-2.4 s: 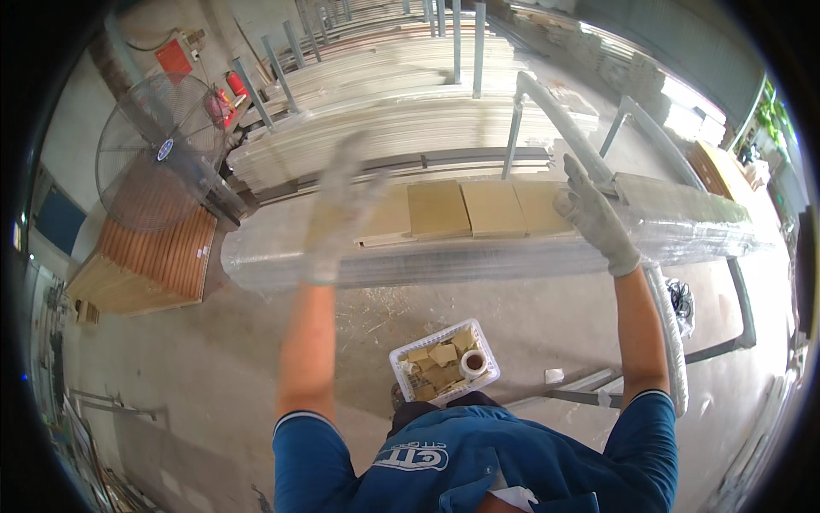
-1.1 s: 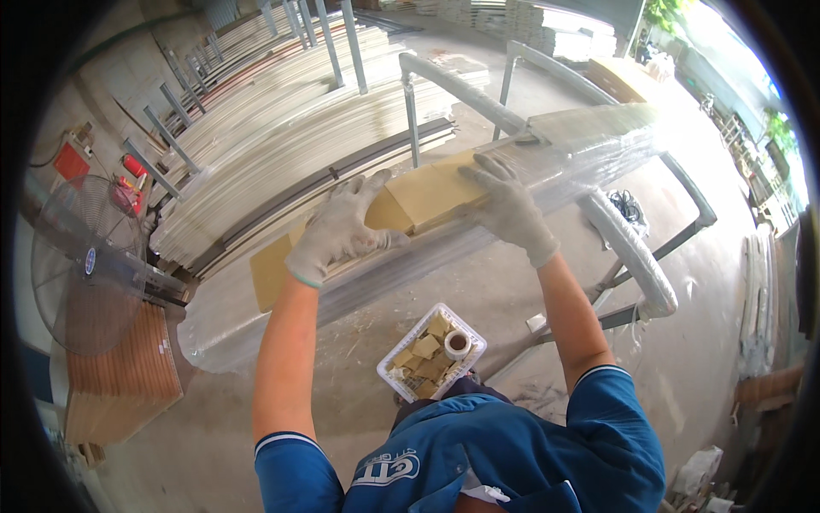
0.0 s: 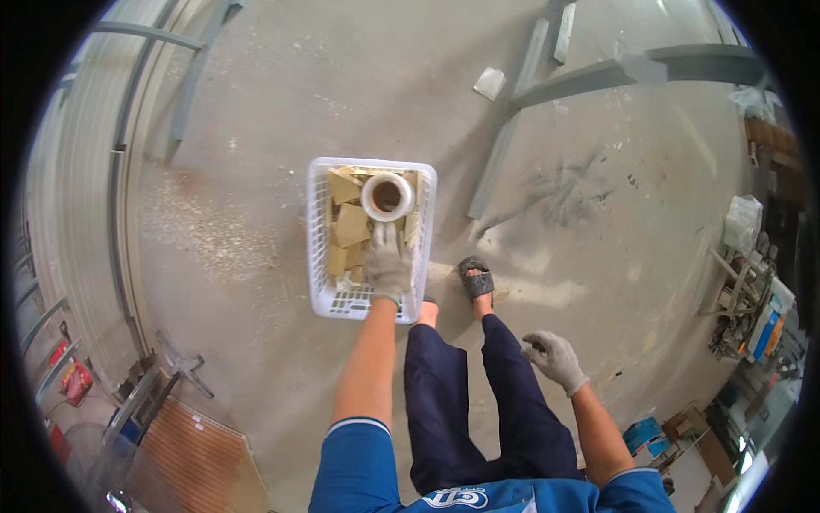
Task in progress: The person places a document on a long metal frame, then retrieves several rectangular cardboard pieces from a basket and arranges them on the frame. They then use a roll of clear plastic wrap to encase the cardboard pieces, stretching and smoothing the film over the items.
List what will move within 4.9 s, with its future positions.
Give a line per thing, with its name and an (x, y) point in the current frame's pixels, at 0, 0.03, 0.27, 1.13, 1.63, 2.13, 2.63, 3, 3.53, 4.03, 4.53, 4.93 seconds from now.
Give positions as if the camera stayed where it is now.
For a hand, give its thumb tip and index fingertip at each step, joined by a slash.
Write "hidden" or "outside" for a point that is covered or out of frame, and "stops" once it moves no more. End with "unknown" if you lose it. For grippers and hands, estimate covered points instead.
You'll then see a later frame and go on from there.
roll of clear plastic wrap: (387, 196) (387, 196) (387, 198) outside outside outside outside hidden hidden hidden outside outside
left hand: (407, 253)/(390, 228) (405, 244)/(390, 219) (397, 221)/(385, 212) outside outside outside outside unknown
right hand: (524, 351)/(528, 342) (526, 353)/(530, 343) (533, 360)/(536, 351) outside outside outside outside unknown

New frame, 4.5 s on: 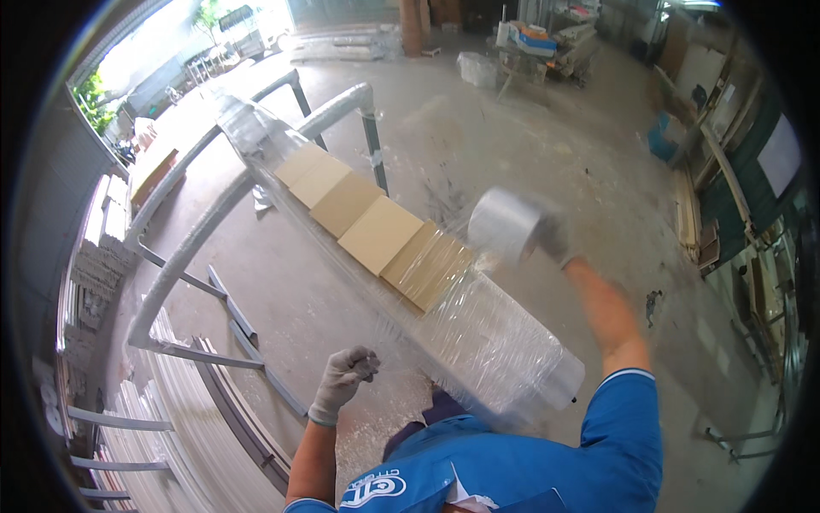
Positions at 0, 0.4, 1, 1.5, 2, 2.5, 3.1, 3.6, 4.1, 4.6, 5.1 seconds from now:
roll of clear plastic wrap: (506, 224) (475, 284) (431, 359) (489, 202) (381, 326) (341, 370) (480, 158) (346, 345) (415, 132) (354, 234) (312, 317)
left hand: (371, 362)/(373, 357) (390, 351)/(394, 344) (414, 340)/(417, 331) (405, 343)/(409, 338) (424, 325)/(428, 319) (316, 362)/(320, 346) (294, 267)/(298, 256) (321, 320)/(326, 314) (254, 213)/(257, 196) (369, 287)/(373, 279) (276, 321)/(286, 305)
right hand: (519, 223)/(518, 198) (468, 362)/(474, 346) (442, 370)/(449, 356) (529, 230)/(516, 197) (473, 276)/(477, 274) (443, 239)/(460, 180) (497, 166)/(491, 126) (456, 251)/(436, 206) (436, 149)/(433, 112) (432, 224)/(426, 206) (359, 151)/(352, 150)

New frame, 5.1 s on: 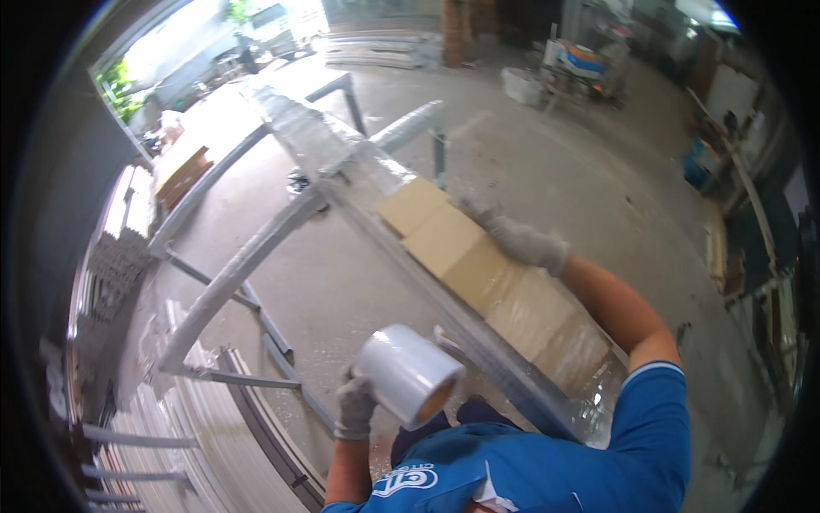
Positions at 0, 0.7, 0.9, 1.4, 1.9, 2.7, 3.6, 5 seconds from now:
roll of clear plastic wrap: (407, 374) (535, 250) (518, 247) (427, 237) (407, 248) (380, 263) (408, 343) (352, 193)
left hand: (366, 379)/(372, 358) (423, 296)/(426, 286) (460, 308)/(464, 303) (334, 248)/(342, 221) (450, 293)/(454, 288) (321, 276)/(343, 241) (386, 314)/(390, 308) (283, 211)/(293, 193)
right hand: (492, 205)/(468, 194) (548, 246)/(544, 227) (526, 306)/(513, 283) (475, 236)/(458, 172) (508, 282)/(500, 255) (435, 257)/(415, 171) (505, 249)/(484, 208) (397, 200)/(377, 133)

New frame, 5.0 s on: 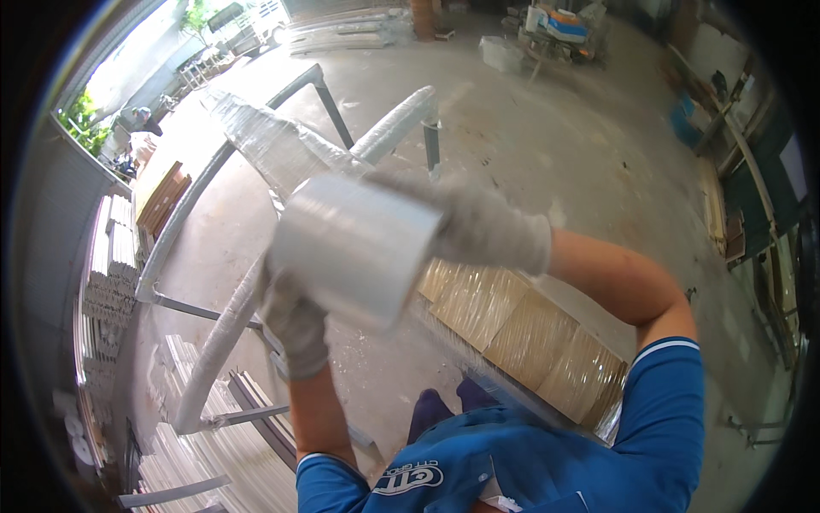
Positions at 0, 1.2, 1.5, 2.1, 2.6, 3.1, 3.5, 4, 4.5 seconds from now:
roll of clear plastic wrap: (355, 250) (419, 149) (399, 182) (351, 271) (364, 328) (374, 369) (548, 215) (465, 378) (550, 332)
left hand: (271, 282)/(277, 249) (318, 225)/(319, 203) (412, 275)/(419, 265) (280, 297)/(287, 262) (435, 302)/(443, 292) (335, 397)/(343, 360) (366, 310)/(367, 296) (447, 358)/(451, 347) (498, 359)/(501, 293)
right hand: (417, 258)/(376, 168) (451, 151)/(434, 96) (493, 242)/(492, 234) (444, 267)/(389, 181) (506, 279)/(495, 261) (521, 316)/(481, 230) (574, 213)/(574, 193) (565, 291)/(549, 270) (591, 332)/(557, 336)

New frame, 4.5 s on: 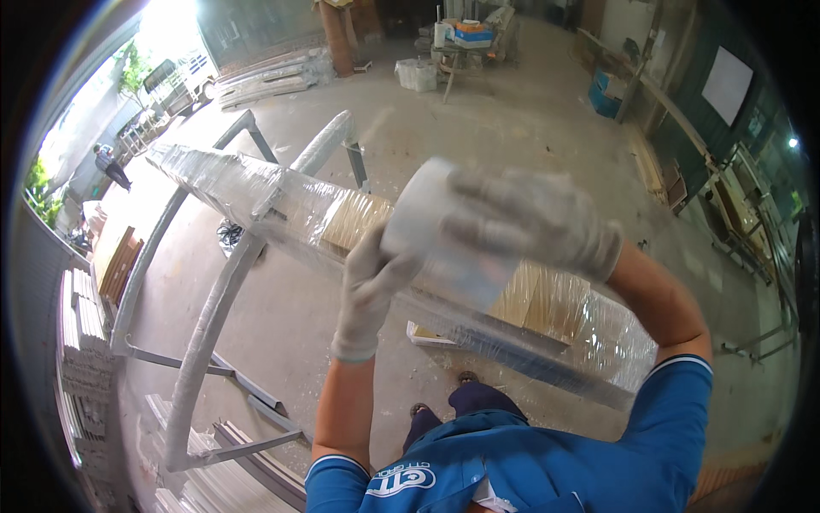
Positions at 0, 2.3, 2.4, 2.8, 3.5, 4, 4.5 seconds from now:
roll of clear plastic wrap: (448, 233) (625, 401) (625, 385) (613, 323) (623, 260) (572, 245) (481, 286)
left hand: (411, 265)/(402, 218) (537, 374)/(565, 283) (530, 371)/(557, 278) (464, 412)/(431, 418) (598, 261)/(604, 262) (568, 252)/(548, 249) (490, 286)/(489, 296)
right hand: (489, 231)/(447, 226) (633, 410)/(628, 410) (633, 392)/(624, 393) (622, 328)/(618, 325) (635, 249)/(626, 237) (580, 235)/(569, 226) (571, 204)/(568, 204)

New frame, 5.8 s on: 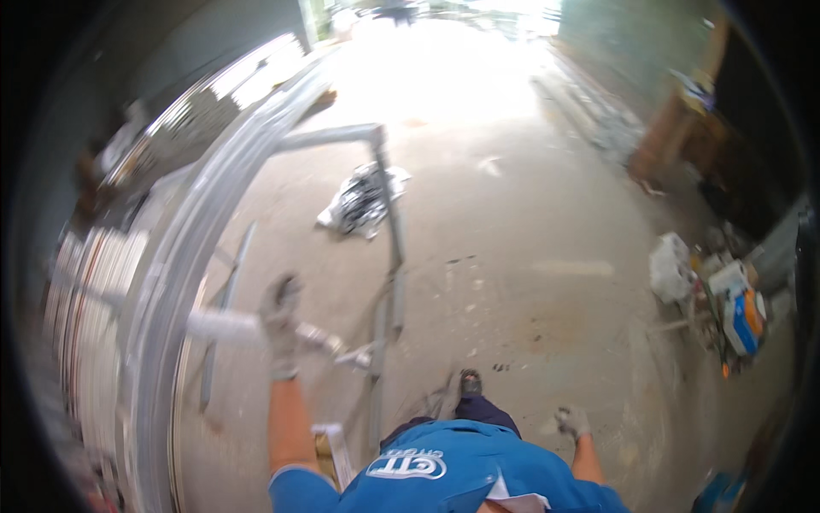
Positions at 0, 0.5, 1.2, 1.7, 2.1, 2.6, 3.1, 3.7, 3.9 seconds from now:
long plastic-wrapped bundle: (186, 231) (186, 231) (186, 231) (223, 172) (222, 163) (228, 158) (266, 147) (307, 113) (305, 111)
left hand: (291, 288)/(289, 277) (190, 232)/(186, 228) (181, 226)/(169, 229) (178, 208)/(175, 238) (174, 197)/(167, 223) (219, 184)/(199, 205) (217, 222)/(193, 219) (190, 239)/(181, 241) (190, 238)/(180, 240)
right hand: (554, 414)/(558, 409) (446, 163)/(443, 155) (246, 137)/(243, 135) (212, 162)/(225, 162) (214, 151)/(227, 148) (262, 146)/(260, 126) (276, 170)/(260, 157) (294, 159)/(291, 160) (281, 151)/(284, 180)

